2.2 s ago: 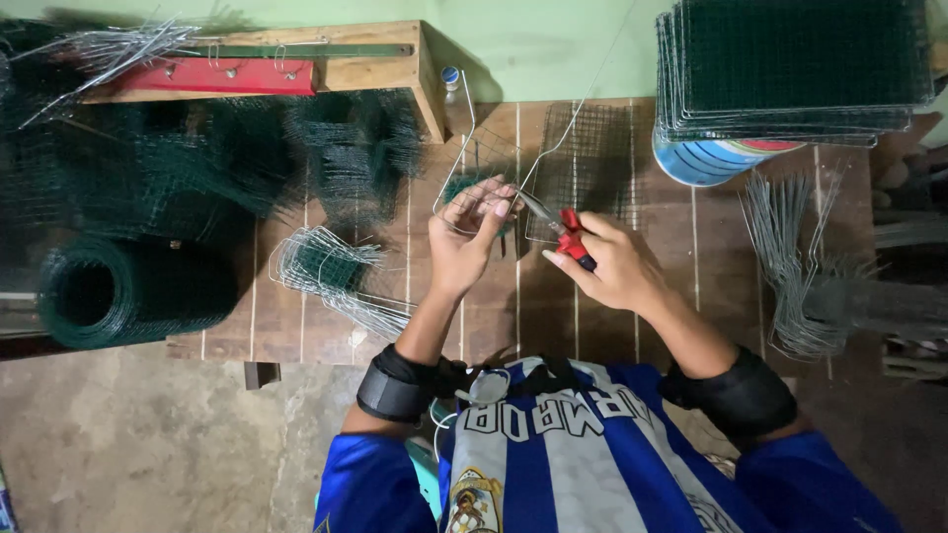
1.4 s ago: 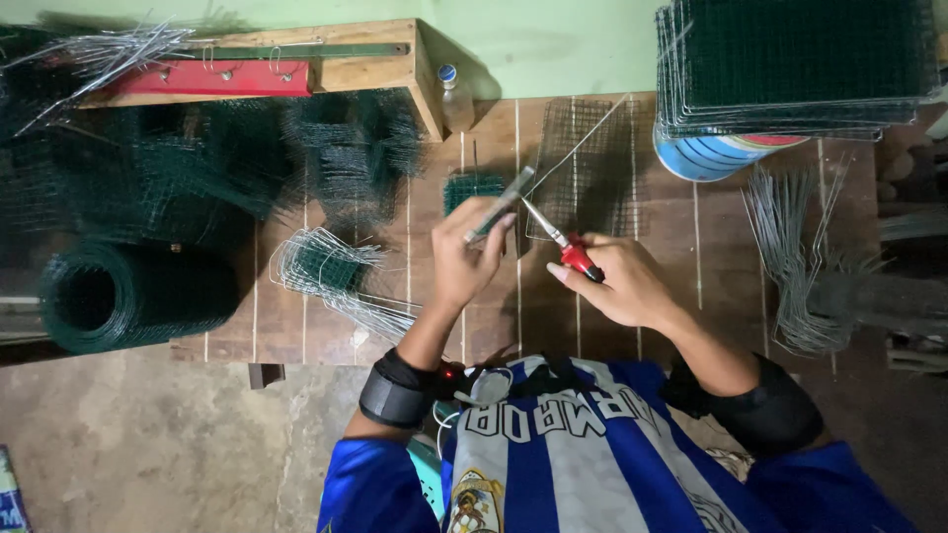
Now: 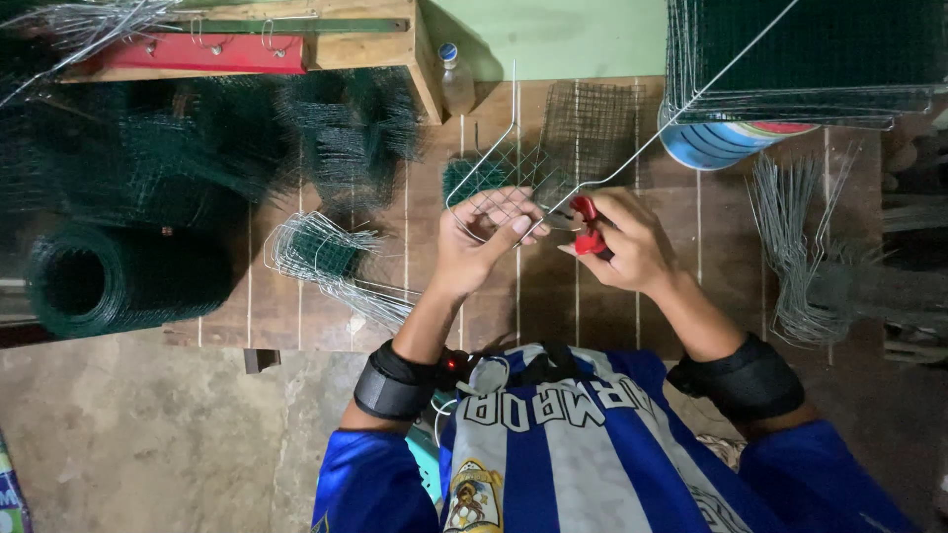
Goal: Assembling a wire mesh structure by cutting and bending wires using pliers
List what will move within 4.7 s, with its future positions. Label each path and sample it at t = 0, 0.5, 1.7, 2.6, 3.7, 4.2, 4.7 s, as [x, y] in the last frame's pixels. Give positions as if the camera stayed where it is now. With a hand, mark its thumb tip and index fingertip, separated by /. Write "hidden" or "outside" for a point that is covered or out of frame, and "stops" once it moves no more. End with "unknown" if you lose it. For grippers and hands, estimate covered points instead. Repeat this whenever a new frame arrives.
red-handled pliers: [582, 225] [576, 227] [581, 232] [587, 233] [583, 238] [596, 215] [599, 184]
bent wire frame with mesh: [507, 190] [505, 197] [508, 189] [540, 214] [536, 205] [485, 182] [527, 200]
left hand: [522, 222]/[527, 192] [525, 212]/[527, 203] [522, 214]/[503, 164] [539, 240]/[530, 171] [540, 236]/[522, 164] [499, 204]/[476, 168] [542, 231]/[525, 202]
right hand: [567, 250]/[583, 228] [564, 247]/[581, 233] [576, 253]/[574, 235] [581, 228]/[583, 214] [577, 241]/[585, 236] [577, 235]/[577, 220] [553, 212]/[553, 209]

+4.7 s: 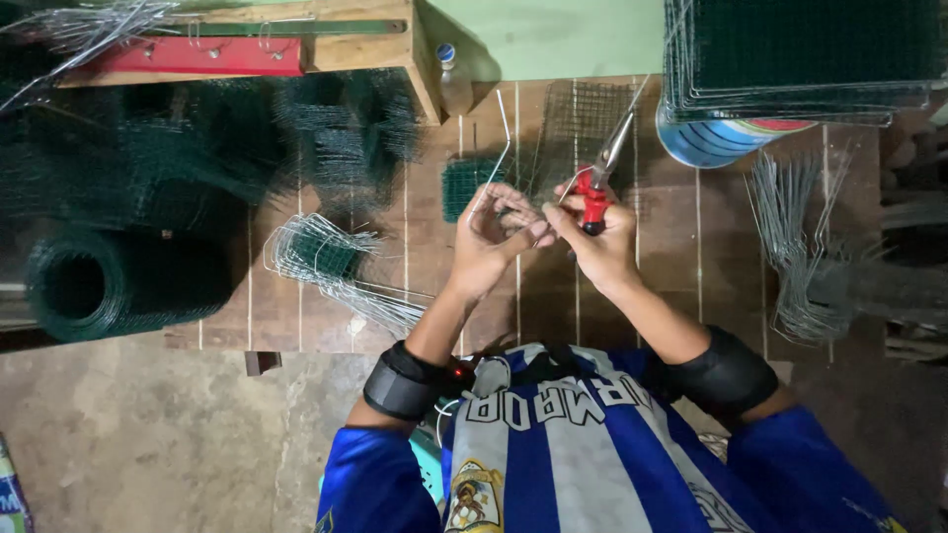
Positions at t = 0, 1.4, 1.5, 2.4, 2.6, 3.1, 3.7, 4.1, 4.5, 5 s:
red-handled pliers: [597, 184] [625, 166] [624, 168] [611, 188] [605, 197] [605, 188] [557, 227] [557, 234] [564, 234] [564, 241]
bent wire frame with mesh: [526, 200] [568, 206] [568, 209] [557, 175] [554, 173] [553, 178] [489, 173] [487, 182] [493, 176] [499, 174]
left hand: [541, 231]/[523, 202] [531, 252]/[527, 207] [536, 258]/[542, 217] [543, 233]/[541, 203] [544, 232]/[539, 204] [553, 234]/[540, 206] [503, 208]/[481, 189] [506, 216]/[483, 203] [509, 216]/[490, 198] [511, 217]/[493, 199]
right hand: [551, 212]/[551, 209] [603, 199]/[601, 193] [602, 200]/[601, 194] [571, 230]/[568, 214] [563, 233]/[563, 216] [566, 210]/[569, 192] [549, 250]/[550, 241] [550, 259]/[556, 248] [559, 260]/[564, 250] [557, 266]/[576, 264]

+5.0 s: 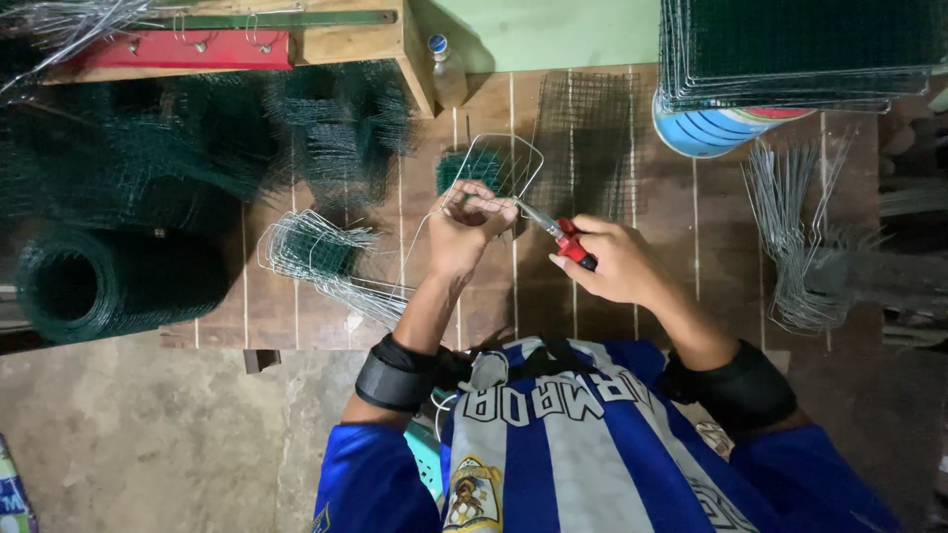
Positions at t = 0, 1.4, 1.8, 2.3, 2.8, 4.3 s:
red-handled pliers: [563, 237] [560, 243] [569, 228] [574, 224] [576, 220] [582, 236]
bent wire frame with mesh: [496, 170] [508, 169] [523, 169] [535, 176] [537, 177] [553, 199]
left hand: [510, 213]/[490, 195] [514, 217]/[495, 187] [516, 228]/[502, 189] [523, 239]/[514, 201] [526, 239]/[519, 201] [549, 237]/[533, 205]
right hand: [557, 262]/[576, 259] [556, 270]/[556, 263] [558, 244]/[567, 227] [568, 231]/[573, 216] [566, 233]/[573, 216] [564, 240]/[579, 226]

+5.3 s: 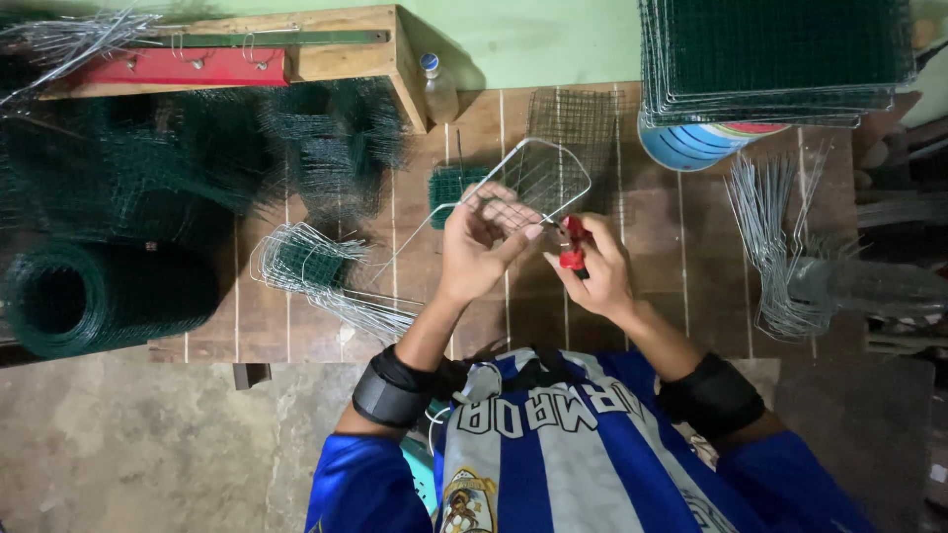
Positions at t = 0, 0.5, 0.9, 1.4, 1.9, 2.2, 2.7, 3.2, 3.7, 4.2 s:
red-handled pliers: [569, 241] [575, 239] [577, 241] [574, 247] [572, 245] [575, 246] [565, 235] [558, 240] [553, 239] [585, 200]
bent wire frame with mesh: [535, 184] [553, 201] [561, 219] [555, 201] [553, 196] [551, 191] [528, 178] [512, 183] [502, 184] [485, 163]
left hand: [534, 230]/[513, 197] [531, 254]/[530, 196] [535, 263]/[540, 212] [538, 260]/[525, 199] [538, 259]/[532, 195] [537, 253]/[516, 194] [530, 228]/[495, 191] [524, 219]/[490, 195] [520, 212]/[488, 192] [488, 190]/[470, 162]
right hand: [550, 258]/[564, 240] [568, 240]/[574, 223] [569, 235]/[581, 222] [557, 250]/[576, 242] [556, 250]/[572, 238] [570, 246]/[575, 239] [553, 249]/[564, 235] [547, 252]/[557, 239] [542, 253]/[553, 238] [573, 214]/[576, 207]

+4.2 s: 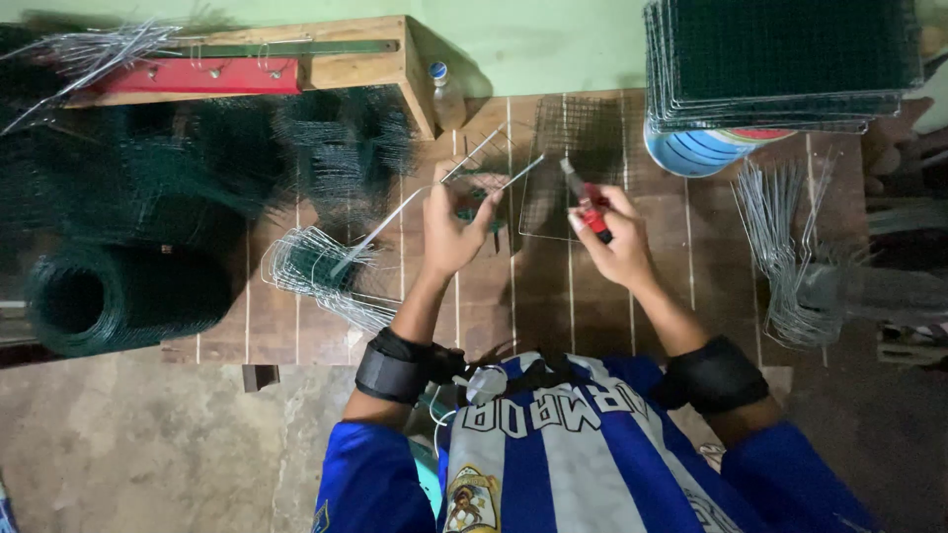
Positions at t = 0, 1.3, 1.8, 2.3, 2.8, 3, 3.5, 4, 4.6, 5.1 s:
red-handled pliers: [587, 206] [569, 195] [572, 181] [573, 185] [566, 190] [559, 191] [584, 165] [558, 185] [568, 174] [563, 188]
bent wire frame with mesh: [489, 169] [517, 209] [514, 201] [529, 224] [534, 237] [535, 243] [550, 214] [532, 212] [538, 214] [539, 217]
left hand: [492, 195]/[474, 168] [498, 233]/[491, 196] [502, 238]/[484, 190] [510, 263]/[512, 211] [497, 278]/[534, 220] [510, 280]/[536, 222] [490, 240]/[503, 202] [503, 223]/[512, 209] [502, 225]/[508, 199] [507, 230]/[513, 231]
right hand: [575, 219]/[578, 212] [555, 219]/[566, 201] [559, 198]/[572, 184] [559, 204]/[563, 190] [553, 217]/[558, 205] [550, 223]/[553, 208] [564, 182]/[579, 178] [569, 191]/[571, 180] [559, 199]/[561, 191] [554, 214]/[575, 202]

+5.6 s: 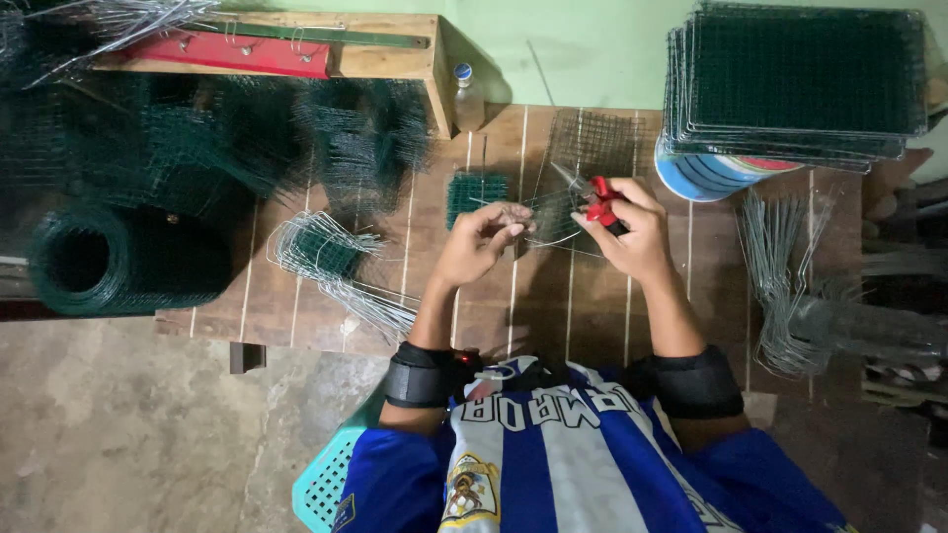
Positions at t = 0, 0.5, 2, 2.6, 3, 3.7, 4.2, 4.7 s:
red-handled pliers: [591, 198] [587, 218] [611, 272] stops
bent wire frame with mesh: [551, 218] [547, 225] [535, 226] [539, 227] [543, 233] [560, 236] [561, 242] [560, 247]
left hand: [518, 227]/[528, 215] [513, 228]/[521, 213] [500, 230]/[507, 210] [509, 232]/[512, 213] [519, 241]/[521, 220] [535, 237]/[538, 215] [534, 241]/[546, 224] [535, 244]/[545, 224]
right hand: [579, 219]/[593, 213] [593, 229]/[574, 226] [582, 222]/[582, 214] [554, 235]/[571, 227] [560, 241]/[574, 239] [590, 238]/[589, 235] [594, 258]/[591, 251] [585, 259]/[584, 252]

